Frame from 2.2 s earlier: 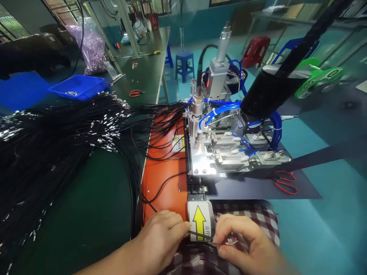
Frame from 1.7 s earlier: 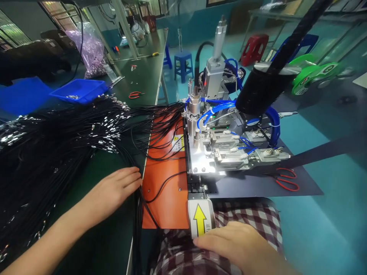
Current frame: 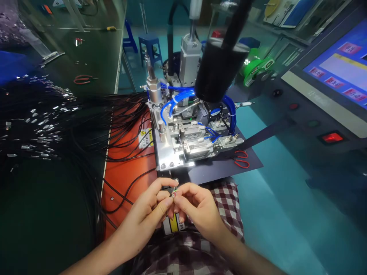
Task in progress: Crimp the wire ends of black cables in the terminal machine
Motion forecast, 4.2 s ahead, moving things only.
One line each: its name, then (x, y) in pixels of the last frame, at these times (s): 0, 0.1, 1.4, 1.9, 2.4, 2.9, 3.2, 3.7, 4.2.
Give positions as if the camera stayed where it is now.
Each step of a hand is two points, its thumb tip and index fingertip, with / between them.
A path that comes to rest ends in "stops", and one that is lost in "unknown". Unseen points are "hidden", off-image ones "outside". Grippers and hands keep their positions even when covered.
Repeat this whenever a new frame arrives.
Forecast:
left hand: (174, 197)/(178, 185) (175, 198)/(178, 186) (172, 190)/(171, 195) (175, 194)/(170, 201) (174, 190)/(169, 198) stops

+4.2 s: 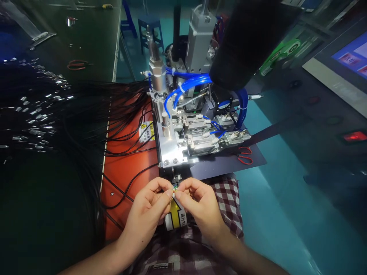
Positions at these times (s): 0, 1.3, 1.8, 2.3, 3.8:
black cable with stripped wire ends: (173, 191) (174, 191) (176, 190) (175, 179) (177, 178)
left hand: (174, 189)/(172, 195) (178, 191)/(175, 198) (178, 192)/(177, 196) (168, 187)/(178, 181) (168, 186)/(179, 178)
right hand: (176, 193)/(178, 196) (178, 189)/(176, 187) (181, 186)/(182, 193) (183, 175)/(186, 182) (183, 173)/(186, 180)

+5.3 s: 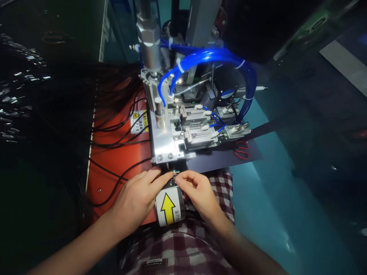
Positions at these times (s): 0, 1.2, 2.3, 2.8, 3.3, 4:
right hand: (176, 178)/(177, 184) (178, 168)/(179, 175) (177, 168)/(179, 175) (177, 166)/(179, 176) stops

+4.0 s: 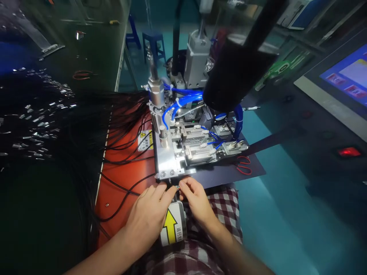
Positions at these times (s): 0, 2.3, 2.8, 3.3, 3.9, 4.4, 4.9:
black cable with stripped wire ends: (175, 188) (129, 166) stops
black cable with stripped wire ends: hidden hidden hidden hidden (117, 223) (154, 203) (150, 225)
left hand: (163, 200)/(175, 188) (91, 271)/(120, 256) (74, 251)/(102, 239) unknown

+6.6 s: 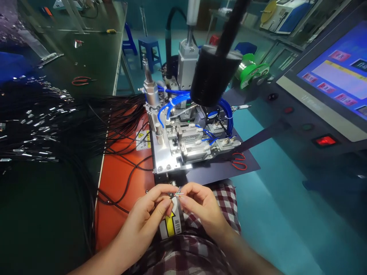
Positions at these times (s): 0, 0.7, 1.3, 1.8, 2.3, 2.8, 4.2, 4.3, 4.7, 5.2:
black cable with stripped wire ends: (171, 196) (172, 196) (172, 195) (171, 198) (172, 199) (173, 201) (171, 196) (171, 195) (172, 195) (171, 187)
left hand: (171, 200)/(177, 191) (173, 192)/(172, 195) (172, 192)/(172, 201) (173, 195)/(172, 205) (173, 196)/(172, 204) (175, 200)/(174, 206) (174, 192)/(170, 202) (174, 193)/(170, 202) (175, 198)/(173, 197) (167, 192)/(172, 191)
right hand: (179, 198)/(181, 202) (171, 200)/(173, 210) (177, 195)/(178, 200) (174, 198)/(176, 197) (173, 203)/(178, 200) (177, 202)/(180, 206) (178, 193)/(178, 197) (176, 194)/(174, 195) (174, 193)/(177, 201) (179, 182)/(183, 189)

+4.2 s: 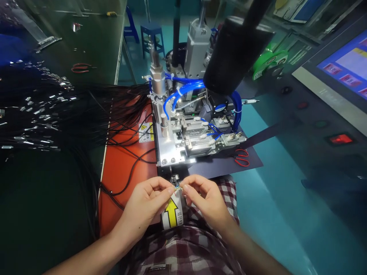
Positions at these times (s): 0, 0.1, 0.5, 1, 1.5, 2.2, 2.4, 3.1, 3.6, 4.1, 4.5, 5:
black cable with stripped wire ends: (175, 189) (175, 188) (175, 188) (174, 181) (174, 178) stops
left hand: (178, 185)/(174, 195) (178, 186)/(174, 195) (178, 191)/(176, 190) (170, 185)/(175, 184) (164, 186)/(176, 179) stops
right hand: (182, 186)/(181, 190) (179, 187)/(177, 188) (178, 186)/(181, 194) (183, 176)/(186, 183) (180, 174)/(183, 180) stops

